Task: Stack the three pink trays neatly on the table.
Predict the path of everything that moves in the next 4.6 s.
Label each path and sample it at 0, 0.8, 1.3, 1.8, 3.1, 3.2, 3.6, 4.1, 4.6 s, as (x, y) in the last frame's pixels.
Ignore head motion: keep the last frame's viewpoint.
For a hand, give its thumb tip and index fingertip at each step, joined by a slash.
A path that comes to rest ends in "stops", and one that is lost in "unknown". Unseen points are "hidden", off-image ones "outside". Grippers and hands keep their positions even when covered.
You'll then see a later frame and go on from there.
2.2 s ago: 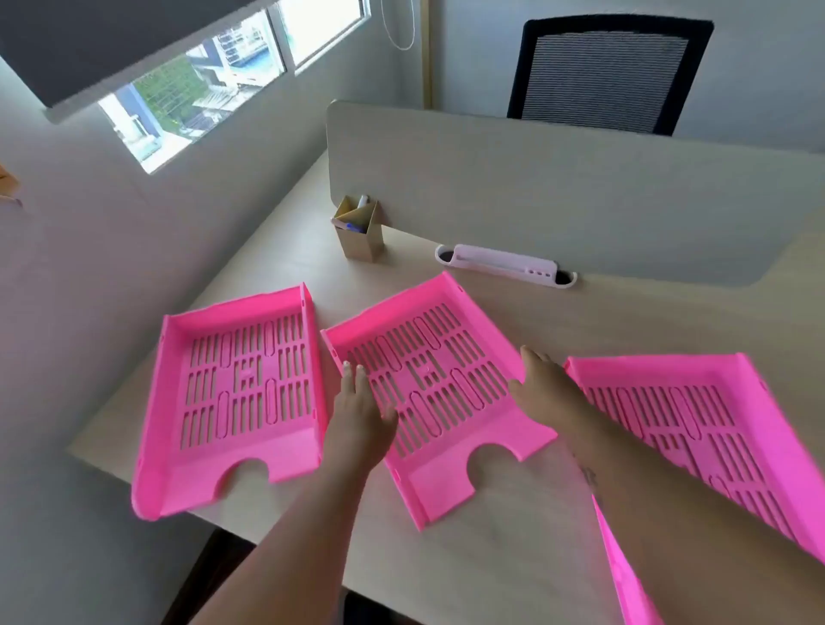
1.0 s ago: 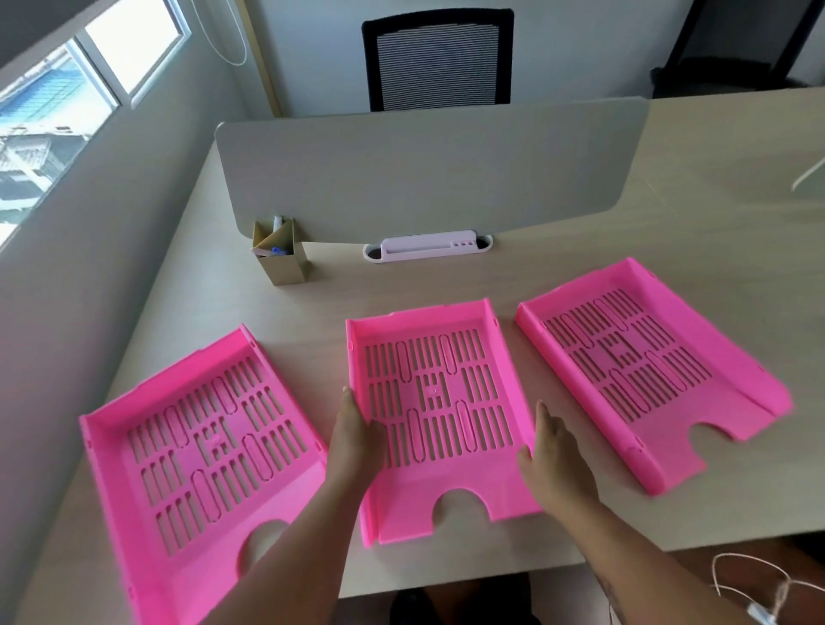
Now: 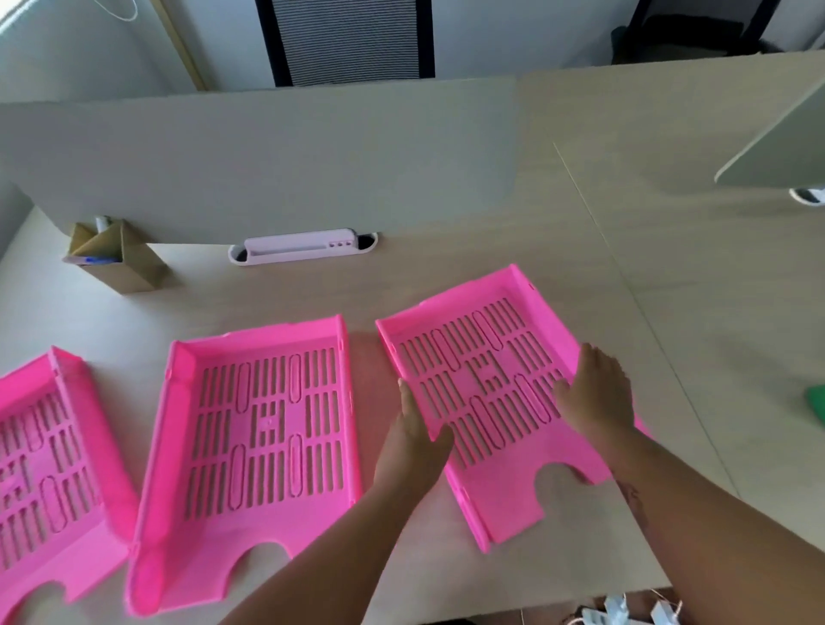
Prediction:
pink slotted paper tray: (496, 393) (313, 409) (247, 437) (242, 433) (301, 409) stops
pink slotted paper tray: (32, 483) (32, 483) (32, 483) (32, 483) (32, 483) (32, 483) (39, 492) (19, 468) (167, 338)
left hand: (449, 431)/(421, 377) (195, 413)/(197, 413) (124, 436)/(143, 447) (125, 413)/(133, 448) outside outside outside outside outside
right hand: (563, 378)/(586, 352) (407, 369)/(413, 369) (339, 400)/(352, 388) (335, 399)/(349, 393) (155, 401)/(173, 348) (91, 433)/(107, 379) (63, 490)/(88, 438) (71, 444)/(82, 431) (240, 355)/(248, 337)

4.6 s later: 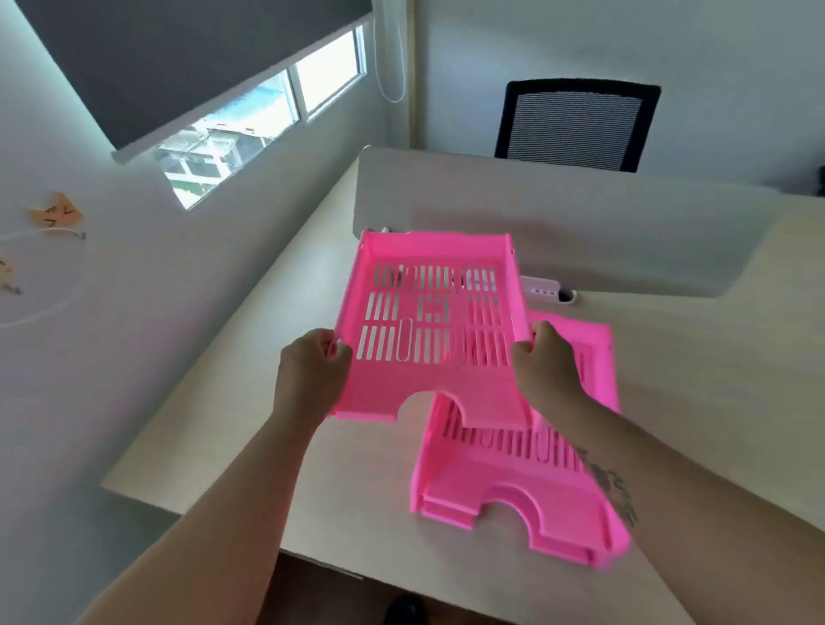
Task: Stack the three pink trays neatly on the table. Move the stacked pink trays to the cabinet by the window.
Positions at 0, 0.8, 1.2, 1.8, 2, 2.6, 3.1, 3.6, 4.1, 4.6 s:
pink slotted paper tray: (522, 451) (522, 451) (522, 451) (516, 436) (519, 438) (517, 431) (517, 434) (445, 411) (146, 584) hidden
pink slotted paper tray: (528, 438) (528, 438) (528, 438) (516, 415) (518, 414) (516, 405) (517, 407) (443, 380) (126, 546) hidden
pink slotted paper tray: (433, 322) (531, 396) (527, 393) (524, 389) (525, 389) (527, 386) (526, 389) (443, 364) (56, 575) hidden
left hand: (335, 344)/(344, 362) (431, 405)/(439, 401) (432, 407)/(438, 405) (429, 451)/(437, 430) (430, 449)/(437, 443) (434, 450)/(441, 453) (435, 451)/(438, 448) (346, 457)/(357, 450) outside unknown
right hand: (526, 345)/(525, 335) (633, 439)/(628, 423) (631, 436)/(625, 423) (623, 474)/(619, 453) (622, 486)/(612, 457) (613, 487)/(611, 463) (613, 485)/(605, 475) (550, 449)/(534, 447) (292, 553)/(279, 567) unknown

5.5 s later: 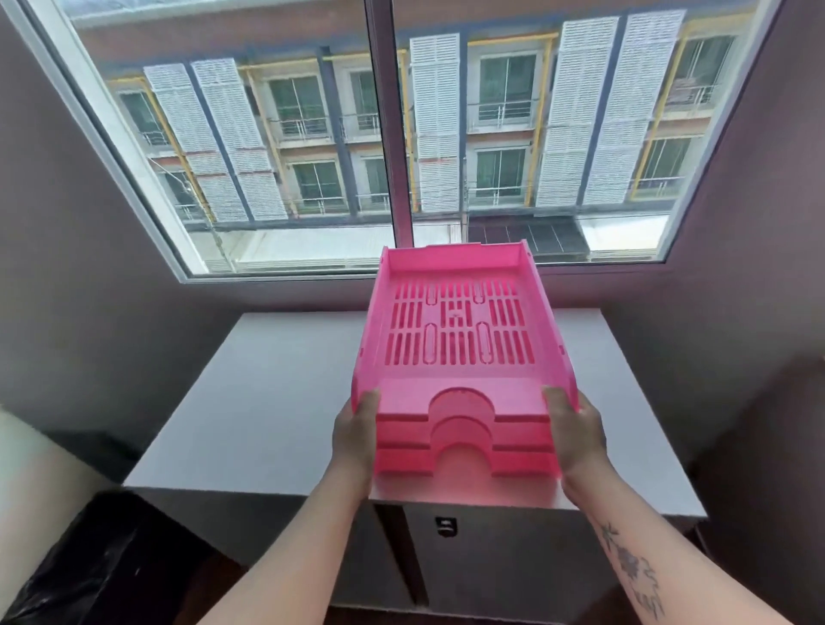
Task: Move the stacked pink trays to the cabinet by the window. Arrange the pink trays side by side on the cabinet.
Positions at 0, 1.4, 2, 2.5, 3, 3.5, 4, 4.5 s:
pink slotted paper tray: (460, 380) (463, 394) (463, 394) (463, 394) (463, 394) (420, 392) (408, 366) (408, 366)
pink slotted paper tray: (459, 357) (461, 356) (461, 356) (461, 356) (460, 363) (419, 362) (426, 347) (544, 347)
pink slotted paper tray: (458, 329) (238, 328) (229, 395) (234, 388) stops
left hand: (378, 388)/(390, 390) (122, 362)/(132, 344) (129, 434)/(142, 417) (229, 347)/(228, 329) (388, 352)/(375, 343) (336, 357)/(342, 371) (347, 338)/(349, 346) (458, 330)/(454, 336)
right hand: (549, 387)/(532, 385) (311, 324)/(305, 315) (296, 391)/(299, 378) (346, 319)/(353, 310) (535, 342)/(541, 329) (491, 365)/(476, 358) (502, 356)/(487, 351) (646, 369)/(624, 365)

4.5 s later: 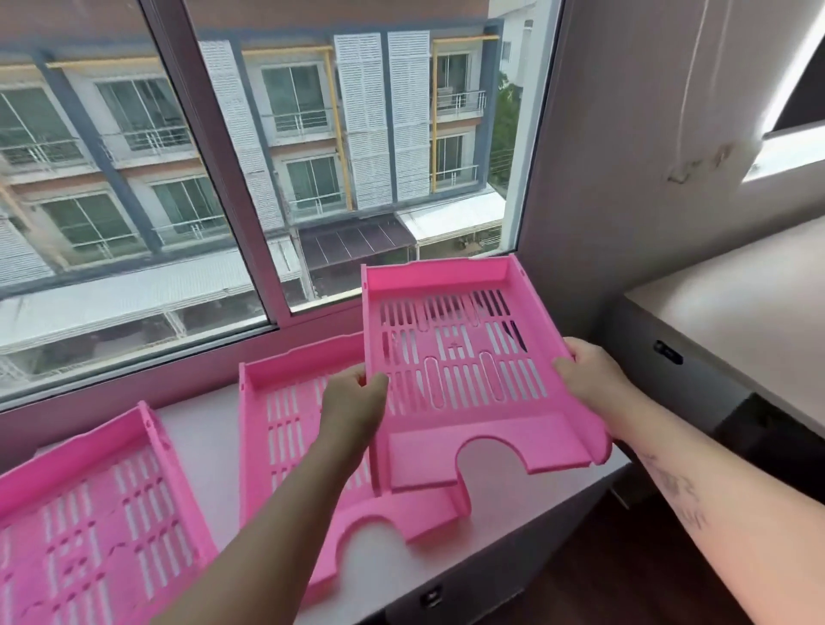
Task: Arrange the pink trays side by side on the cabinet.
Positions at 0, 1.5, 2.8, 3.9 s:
left hand: (379, 379)/(378, 389) (438, 442)/(399, 416) (214, 510)/(151, 510) (233, 500)/(196, 481)
right hand: (562, 358)/(541, 360) (557, 379)/(538, 359) (402, 412)/(413, 374) (392, 429)/(406, 388)

